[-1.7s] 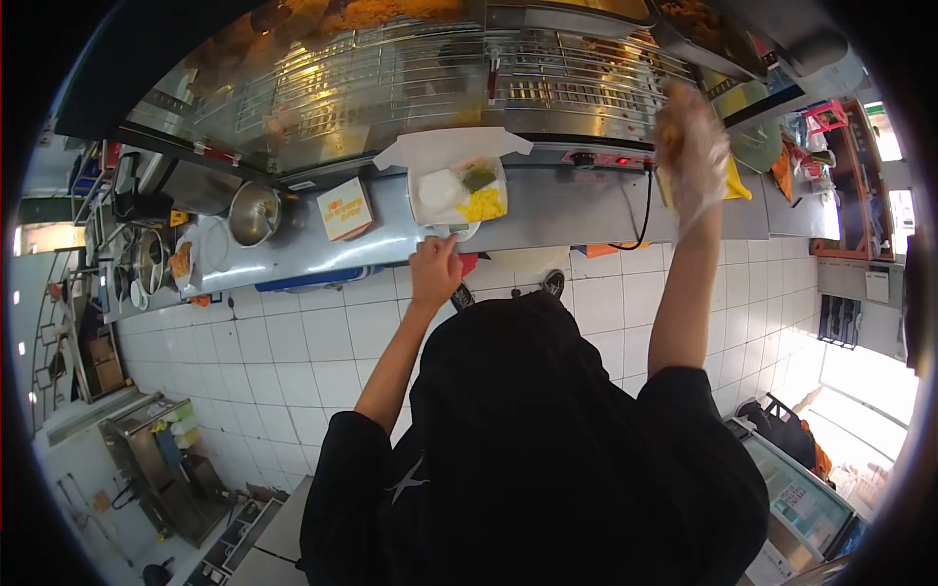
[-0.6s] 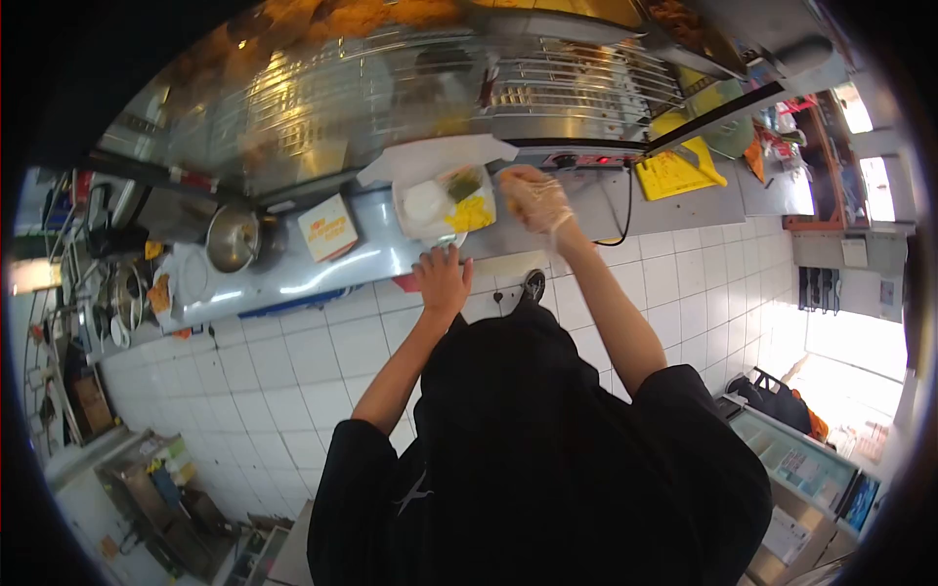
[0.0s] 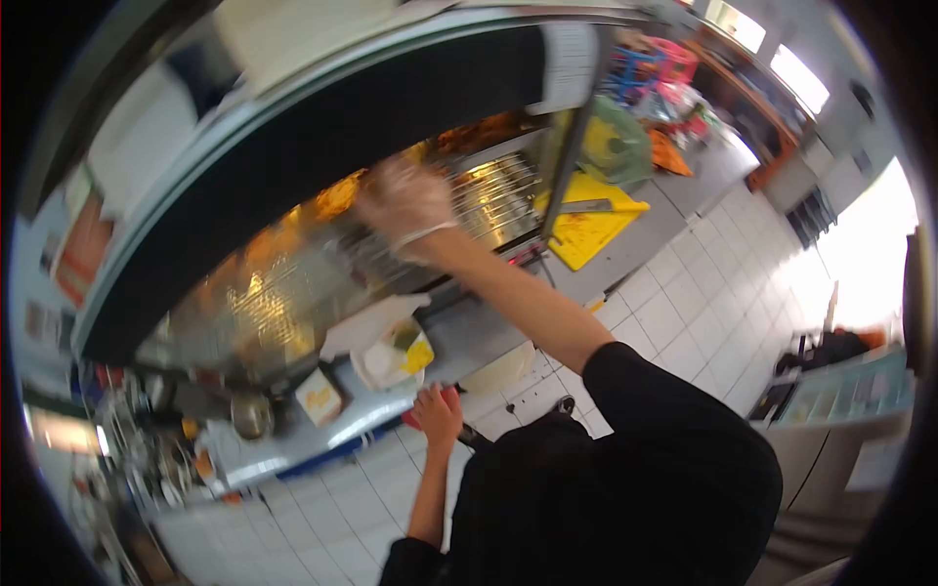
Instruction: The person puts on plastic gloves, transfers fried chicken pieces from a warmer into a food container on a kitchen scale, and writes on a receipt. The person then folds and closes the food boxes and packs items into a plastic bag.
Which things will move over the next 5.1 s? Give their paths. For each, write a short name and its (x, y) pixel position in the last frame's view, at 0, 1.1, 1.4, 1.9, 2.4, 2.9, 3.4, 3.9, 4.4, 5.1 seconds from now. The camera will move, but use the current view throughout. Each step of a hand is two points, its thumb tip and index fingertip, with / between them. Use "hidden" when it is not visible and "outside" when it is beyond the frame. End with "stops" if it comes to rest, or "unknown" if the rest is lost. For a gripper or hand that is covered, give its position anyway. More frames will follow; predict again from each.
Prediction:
red-handled fryer basket of chicken: hidden hidden hidden hidden hidden hidden hidden (363, 39) (363, 39) (351, 23)
left hand: (453, 391)/(436, 383) (749, 307)/(741, 308) (758, 259)/(761, 261) (806, 177)/(801, 176) (753, 113)/(751, 111) (706, 66)/(706, 65) (622, 24)/(621, 25) (543, 50)/(542, 54) (373, 35)/(370, 39) (364, 25)/(361, 27)
right hand: (368, 197)/(385, 182) (795, 260)/(779, 243) (816, 250)/(805, 241) (837, 211)/(828, 206) (778, 110)/(767, 109) (710, 52)/(702, 55) (617, 24)/(612, 33) (513, 16)/(513, 26) (490, 49)/(494, 59) (437, 61)/(438, 68)

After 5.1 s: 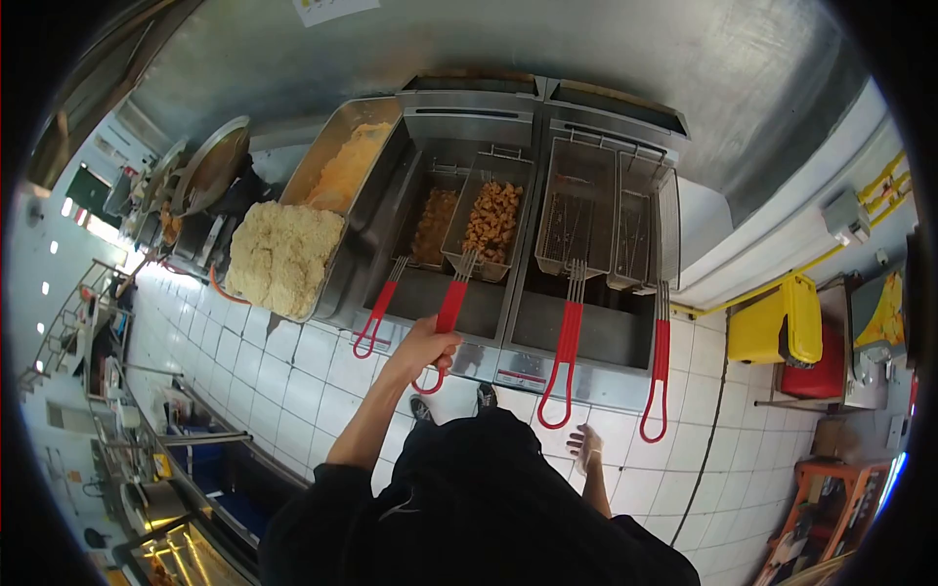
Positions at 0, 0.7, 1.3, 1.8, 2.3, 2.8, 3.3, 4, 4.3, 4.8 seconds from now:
red-handled fryer basket of chicken: (490, 220) (482, 193) (486, 197) (486, 197) (486, 197) (486, 197) hidden hidden hidden hidden
red-handled fryer basket of chicken: (434, 223) (434, 223) (424, 221) (407, 206) (383, 181) (413, 194) hidden hidden hidden hidden
left hand: (463, 339)/(454, 335) (436, 310)/(422, 311) (396, 327)/(382, 328) (358, 321)/(355, 326) (289, 311)/(286, 316) (341, 313)/(334, 316) (650, 411)/(643, 395) outside outside/(753, 584) outside
right hand: (585, 424)/(576, 426) (550, 451)/(548, 451) (537, 463)/(537, 464) (539, 443)/(539, 442) (511, 466)/(511, 466) (493, 523)/(494, 517) (685, 570)/(682, 557) unknown

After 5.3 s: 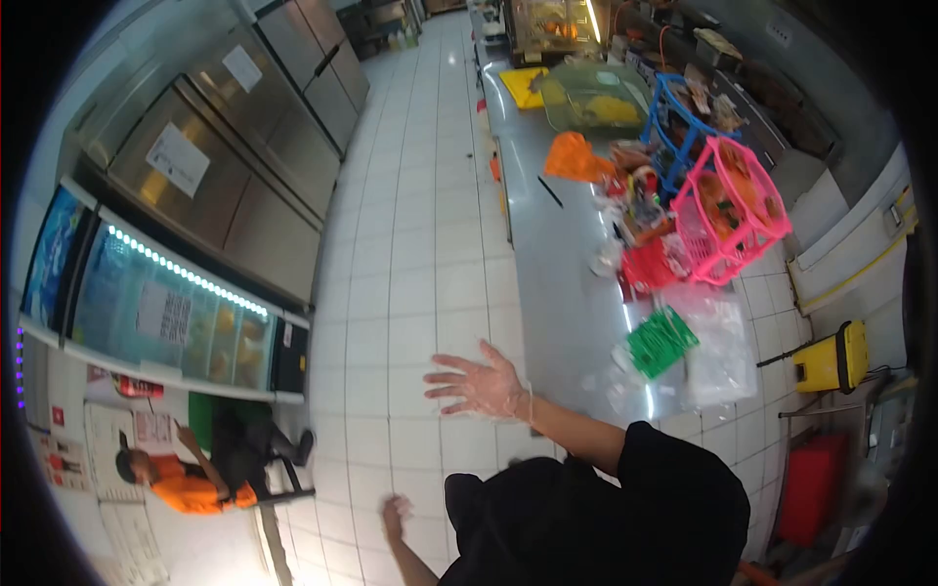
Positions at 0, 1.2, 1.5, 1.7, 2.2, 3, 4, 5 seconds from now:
white digital kitchen scale: hidden (486, 41) (486, 41) (486, 41) (486, 41) (495, 40) (458, 31) (487, 40)
left hand: (392, 500)/(400, 495) (370, 143)/(371, 149) (422, 57)/(425, 63) (466, 32)/(468, 36) (494, 32)/(502, 33) (492, 36)/(499, 31) (466, 15)/(475, 18) (492, 33)/(499, 26)
right hand: (483, 338)/(432, 359) (442, 57)/(431, 59) (455, 48)/(452, 49) (461, 45)/(462, 47) (476, 32)/(479, 34) (454, 35)/(462, 38) (472, 11)/(476, 15) (468, 24)/(473, 29)

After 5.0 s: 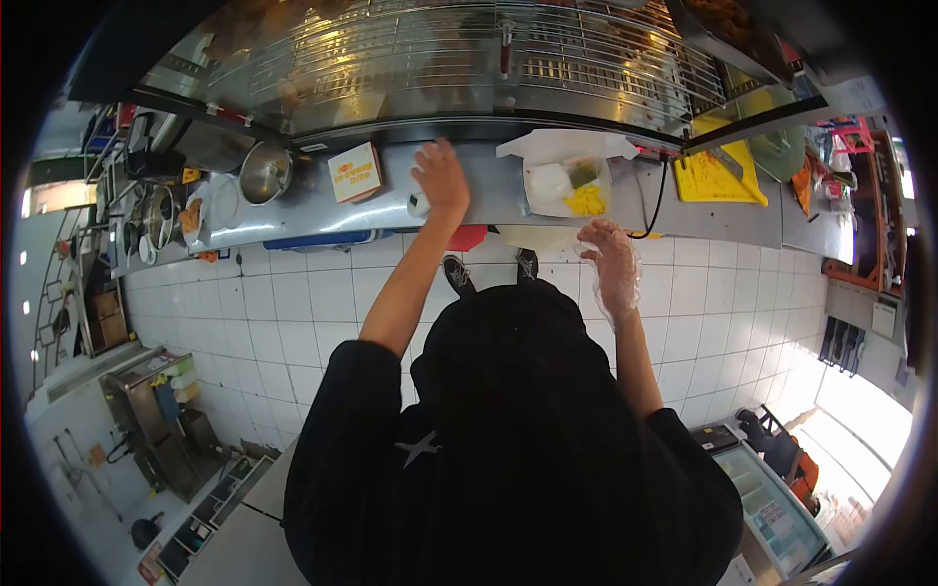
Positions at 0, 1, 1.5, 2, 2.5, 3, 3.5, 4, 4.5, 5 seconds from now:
white digital kitchen scale: (428, 193) (457, 178) (464, 179) (462, 179) (451, 204) (458, 302) (451, 312) (450, 316) (439, 296) (457, 177)
left hand: (451, 169)/(435, 140) (453, 209)/(426, 175) (471, 211)/(441, 191) (474, 195)/(434, 160) (420, 185)/(441, 159) (467, 280)/(472, 248) (463, 278)/(456, 260) (461, 282)/(461, 264) (436, 255)/(441, 239) (482, 156)/(470, 142)
right hand: (619, 236)/(596, 224) (616, 250)/(607, 240) (635, 248)/(629, 241) (632, 246)/(625, 235) (624, 220)/(602, 208) (589, 221)/(568, 213) (595, 240)/(578, 229) (598, 238)/(584, 225) (599, 236)/(589, 222) (595, 242)/(591, 230)

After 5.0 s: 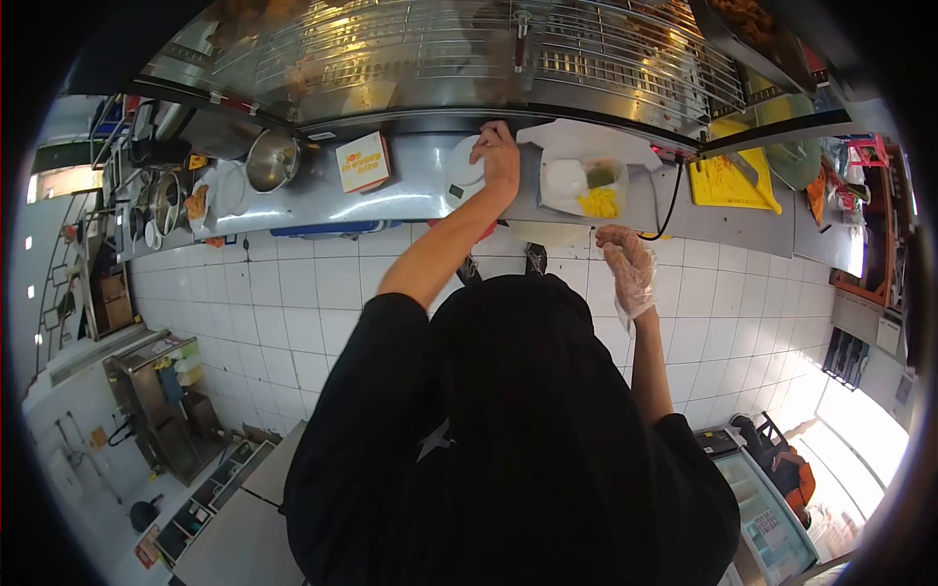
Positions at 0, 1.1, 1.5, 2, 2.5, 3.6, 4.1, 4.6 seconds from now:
white digital kitchen scale: (467, 170) (482, 179) (482, 178) (502, 209) (503, 271) (510, 262) (508, 259) (487, 254)
left hand: (494, 149)/(482, 135) (469, 211)/(448, 183) (481, 205)/(460, 160) (519, 228)/(488, 163) (479, 225)/(482, 223) (500, 307)/(476, 231) (501, 305)/(467, 234) (490, 301)/(445, 228)
right hand: (606, 245)/(602, 232) (596, 262)/(596, 253) (602, 258)/(600, 249) (568, 214)/(556, 216) (518, 227)/(509, 236) (530, 215)/(525, 229) (521, 214)/(516, 227) (494, 206)/(486, 215)

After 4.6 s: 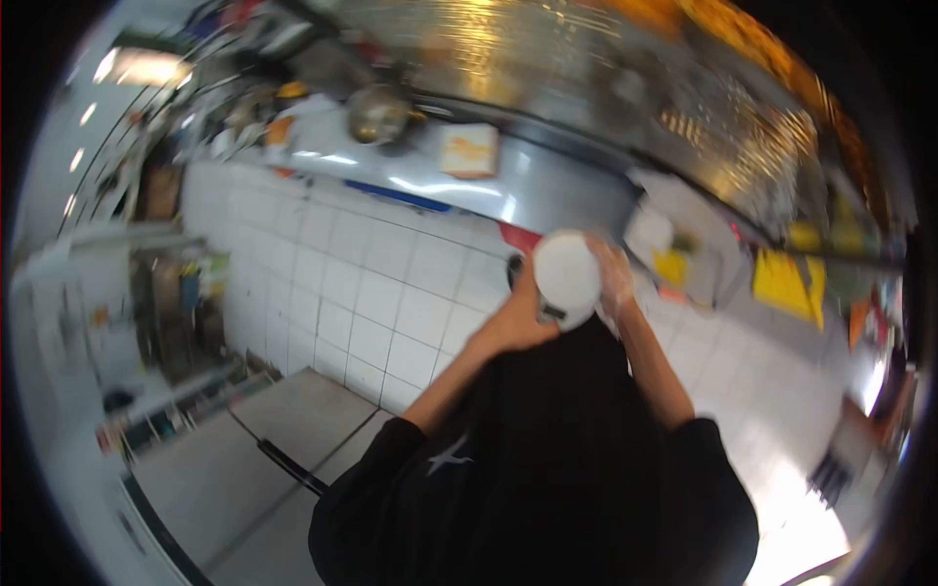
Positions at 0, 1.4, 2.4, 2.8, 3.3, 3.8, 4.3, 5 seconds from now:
white digital kitchen scale: (566, 278) (192, 217) (199, 134) (199, 134) (199, 134) (199, 134) hidden hidden
left hand: (558, 323)/(540, 243) (180, 219)/(185, 217) (160, 156)/(162, 162) (160, 203)/(160, 205) (199, 89)/(201, 89) (228, 7)/(229, 5) outside outside
right hand: (589, 237)/(577, 243) (189, 189)/(200, 202) (153, 136)/(152, 139) (152, 123)/(151, 127) (171, 94)/(174, 93) (203, 23)/(207, 23) outside outside

